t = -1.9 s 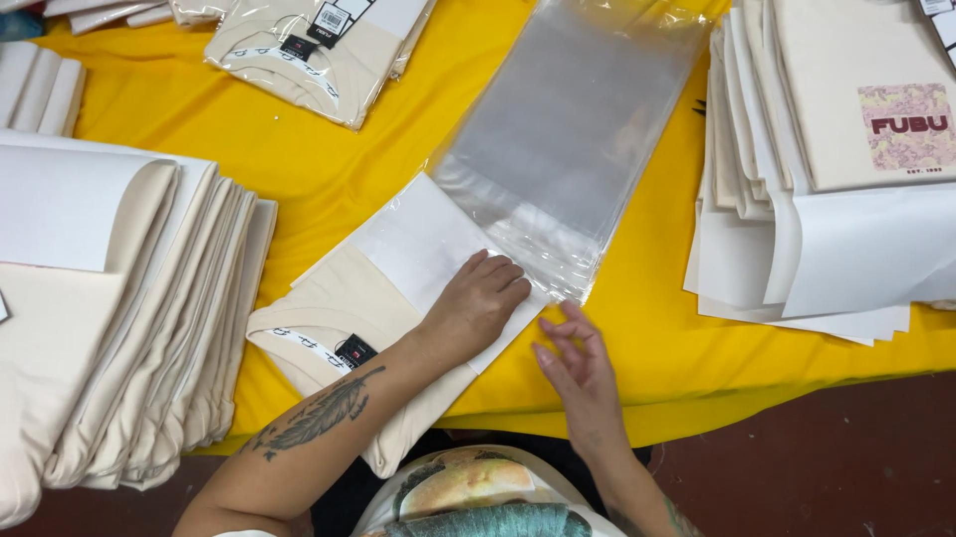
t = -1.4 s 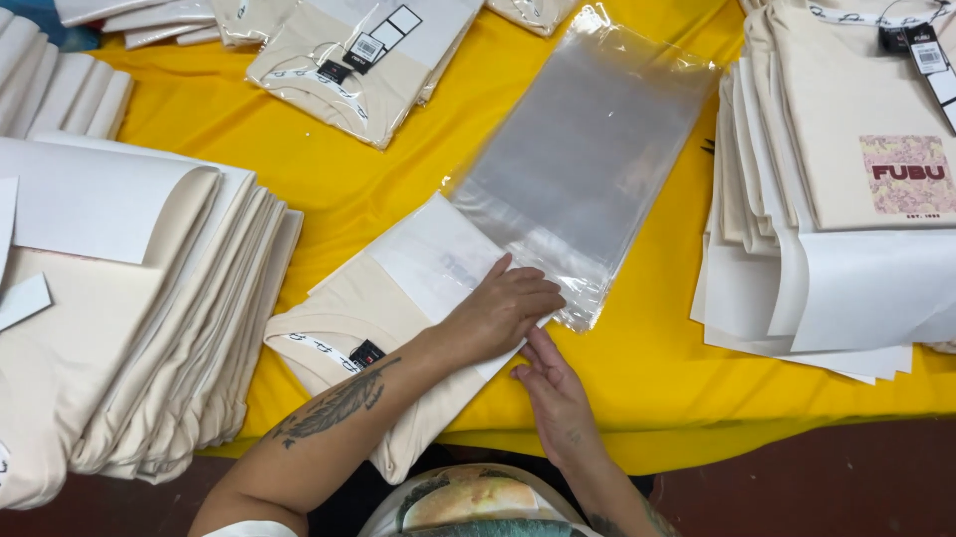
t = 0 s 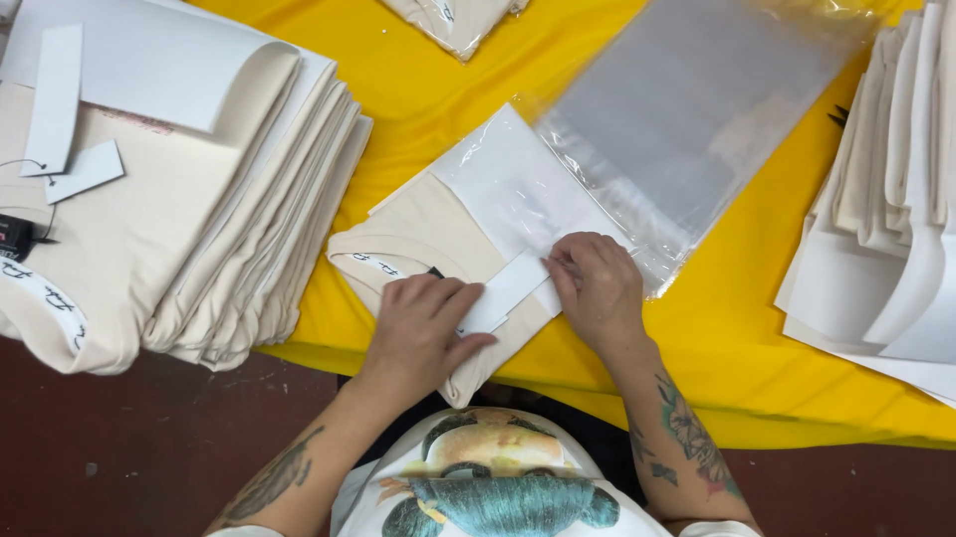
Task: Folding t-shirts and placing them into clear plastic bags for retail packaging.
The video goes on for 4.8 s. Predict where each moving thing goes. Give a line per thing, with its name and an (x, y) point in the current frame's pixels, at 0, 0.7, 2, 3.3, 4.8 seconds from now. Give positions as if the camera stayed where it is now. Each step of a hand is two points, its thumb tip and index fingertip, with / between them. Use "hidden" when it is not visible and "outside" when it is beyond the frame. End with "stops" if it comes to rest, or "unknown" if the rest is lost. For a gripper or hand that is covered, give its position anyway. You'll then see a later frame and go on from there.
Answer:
folded cream t-shirt with white paper and tags: (466, 251) (479, 247) (477, 253) (481, 252) (494, 256)
clear plastic bag: (672, 127) (675, 129) (667, 130) (693, 131) (686, 129)
left hand: (489, 334)/(481, 288) (481, 242)/(473, 204) (492, 221)/(496, 195) (495, 267)/(523, 236) (504, 226)/(509, 225)
right hand: (550, 259)/(555, 257) (569, 258)/(571, 264) (572, 265)/(575, 268) (617, 256)/(612, 249) (532, 298)/(561, 309)

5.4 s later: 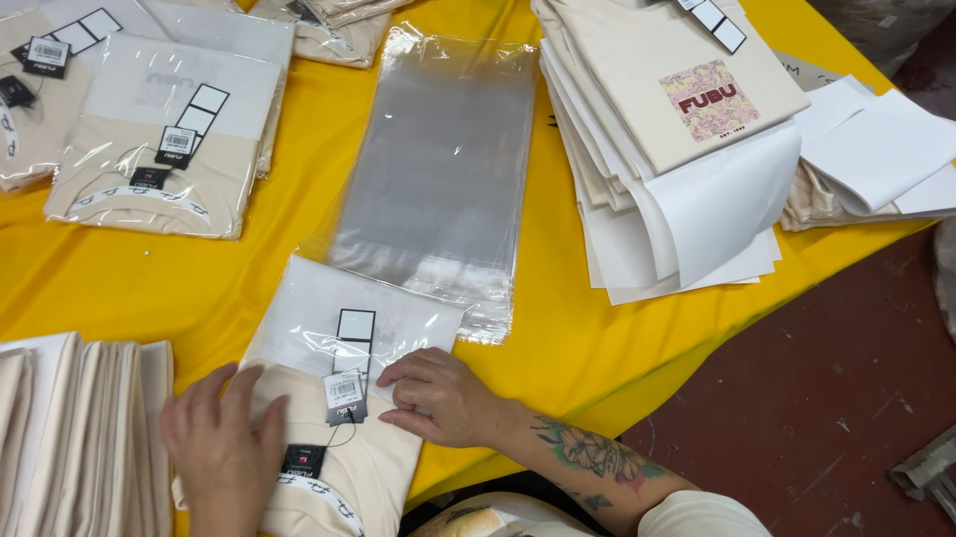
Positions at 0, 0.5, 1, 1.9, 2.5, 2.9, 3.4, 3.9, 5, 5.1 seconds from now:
folded cream t-shirt with white paper and tags: (332, 406) (337, 404) (334, 402) (336, 403) (344, 403) (361, 353) stops
clear plastic bag: (430, 209) (433, 214) (432, 215) (428, 211) (414, 219) (421, 212) (419, 210) (415, 208) (411, 216) (407, 219)
left hand: (280, 389)/(253, 370) (228, 359)/(238, 348) (306, 370)/(306, 328) (227, 393)/(226, 375) (335, 489)/(324, 448) (358, 437)/(352, 398) (369, 434)/(365, 400) (365, 432)/(359, 395) (365, 420)/(363, 387) (365, 419)/(362, 385)
right hand: (381, 417)/(411, 409) (382, 419)/(413, 414) (385, 418)/(412, 411) (382, 422)/(415, 413) (392, 416)/(397, 418) (412, 400)/(419, 355) (421, 348)/(417, 343) (411, 355)/(408, 356) (405, 389)/(437, 394) (403, 388)/(435, 391)

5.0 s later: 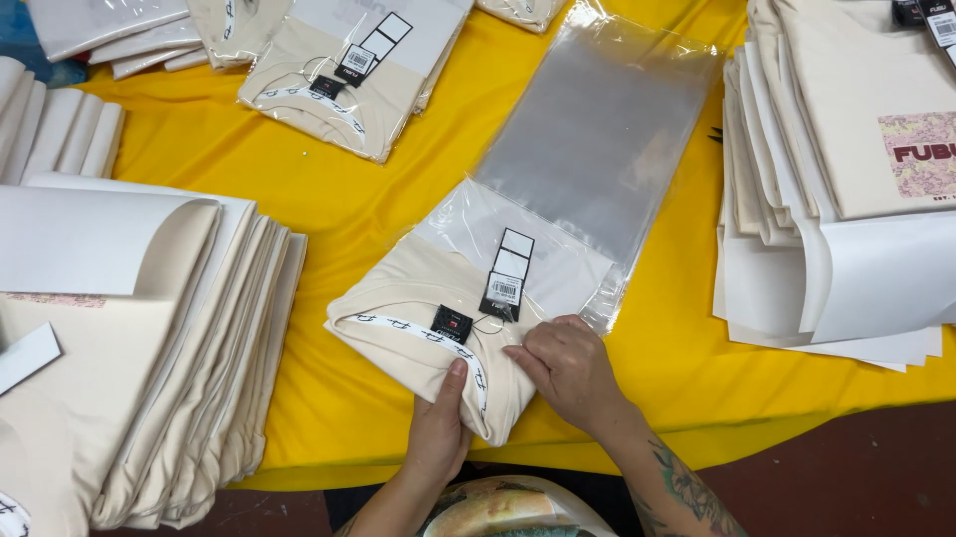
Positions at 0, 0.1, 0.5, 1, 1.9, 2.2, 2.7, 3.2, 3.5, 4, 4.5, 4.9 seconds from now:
folded cream t-shirt with white paper and tags: (475, 306) (475, 305) (483, 305) (536, 310) (540, 331) (533, 321) (521, 289) (518, 285) (498, 218) (467, 165) (512, 273) (503, 283)
clear plastic bag: (568, 186) (564, 189) (564, 185) (588, 181) (591, 185) (583, 193) (563, 215) (500, 315) (473, 272) (445, 223) (498, 301) (484, 309)
left hand: (462, 363)/(460, 333) (462, 363)/(460, 331) (481, 363)/(479, 329) (473, 355)/(473, 327) (505, 393)/(503, 365) (492, 387)/(486, 356) (478, 353)/(479, 332) (443, 307)/(498, 291) (448, 301)/(426, 253) (380, 239)/(404, 208) (451, 333)/(450, 344) (458, 385)/(453, 348)
right hand: (509, 348)/(536, 364) (508, 347)/(535, 360) (522, 324)/(545, 341) (526, 308)/(529, 298) (528, 301)/(530, 301) (508, 333)/(487, 339) (484, 374)/(466, 384) (402, 492)/(421, 508) (392, 462)/(398, 464) (401, 428)/(400, 430) (404, 433)/(410, 436) (381, 456)/(392, 451)

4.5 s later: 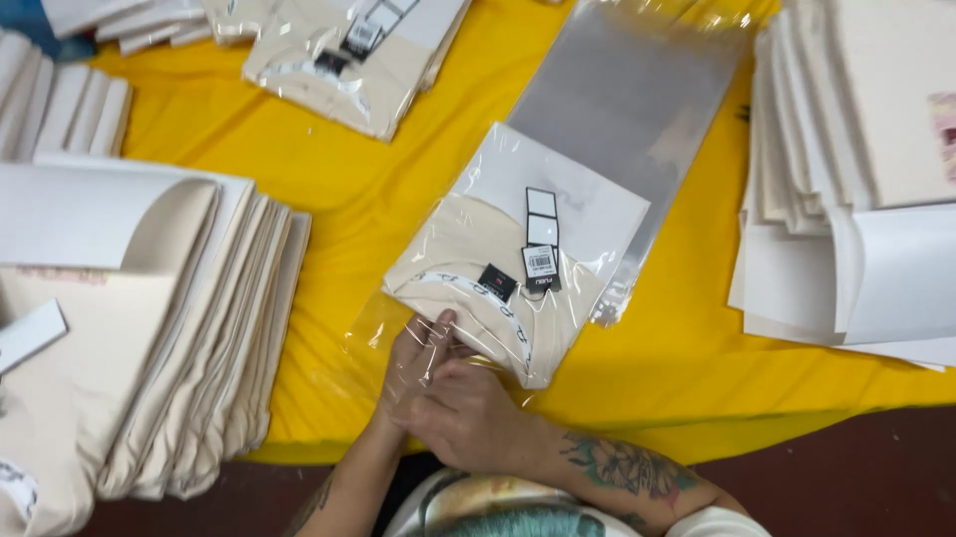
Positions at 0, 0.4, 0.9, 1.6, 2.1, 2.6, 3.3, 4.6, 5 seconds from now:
left hand: (454, 314)/(454, 325) (460, 366)/(456, 329) (472, 349)/(463, 328) (471, 335)/(476, 327) (456, 312)/(476, 287) (443, 299)/(457, 287) (407, 299)/(416, 284) (420, 301)/(421, 287) (421, 299)/(422, 287)
right hand: (400, 415)/(408, 417) (376, 437)/(388, 432) (407, 371)/(419, 348) (448, 263)/(442, 237) (459, 247)/(444, 234) (462, 242)/(446, 232) (453, 249)/(448, 231) (436, 285)/(431, 245) (437, 285)/(431, 244)

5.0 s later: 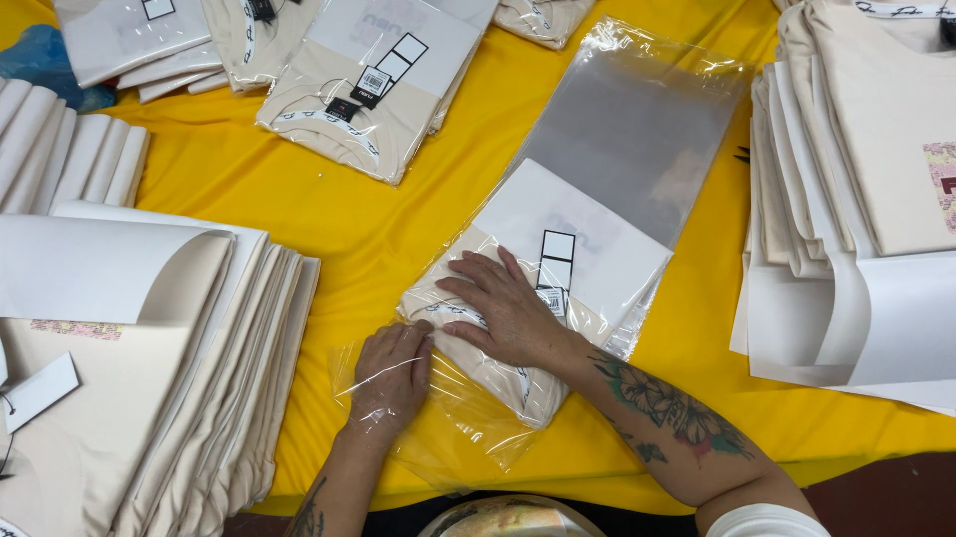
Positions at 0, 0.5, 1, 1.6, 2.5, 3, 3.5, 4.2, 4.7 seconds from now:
left hand: (428, 341)/(429, 328) (429, 341)/(429, 328) (428, 341)/(429, 328) (428, 341)/(429, 328) (428, 341)/(430, 328) (429, 340)/(429, 328) (429, 341)/(429, 327) (423, 341)/(425, 325) (391, 325)/(351, 292)
right hand: (445, 328)/(439, 286) (444, 328)/(439, 287) (444, 328)/(438, 287) (444, 328)/(439, 287) (444, 328)/(439, 287) (444, 328)/(439, 285) (444, 328)/(438, 286) (445, 326)/(451, 301) (650, 347)/(644, 327)

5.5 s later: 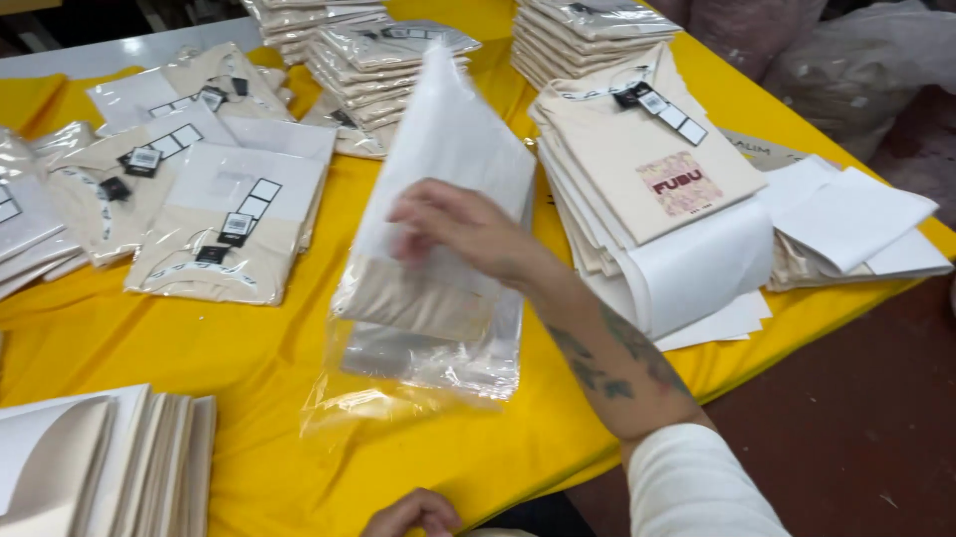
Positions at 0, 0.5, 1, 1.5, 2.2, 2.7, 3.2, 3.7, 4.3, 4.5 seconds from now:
folded cream t-shirt with white paper and tags: (436, 209) (442, 270) (432, 270) (415, 254) (423, 256) (417, 259) (416, 260) (414, 264) (415, 261) (412, 250)
clear plastic bag: (426, 246) (434, 304) (431, 302) (416, 288) (422, 289) (417, 290) (417, 292) (417, 298) (417, 295) (417, 282)
left hand: (445, 524)/(447, 520) (403, 413)/(402, 389) (402, 343)/(396, 314) (326, 418)/(322, 400) (418, 407)/(415, 390) (421, 414)/(422, 411) (430, 404)/(432, 404) (439, 413)/(436, 408) (547, 407)/(535, 400) (505, 363)/(503, 344)
right hand: (410, 215)/(400, 226) (441, 292)/(444, 264) (429, 292)/(431, 270) (425, 340)/(409, 302) (426, 336)/(426, 282) (425, 341)/(423, 288) (426, 343)/(422, 289) (427, 345)/(423, 294) (425, 342)/(422, 293) (432, 307)/(437, 270)

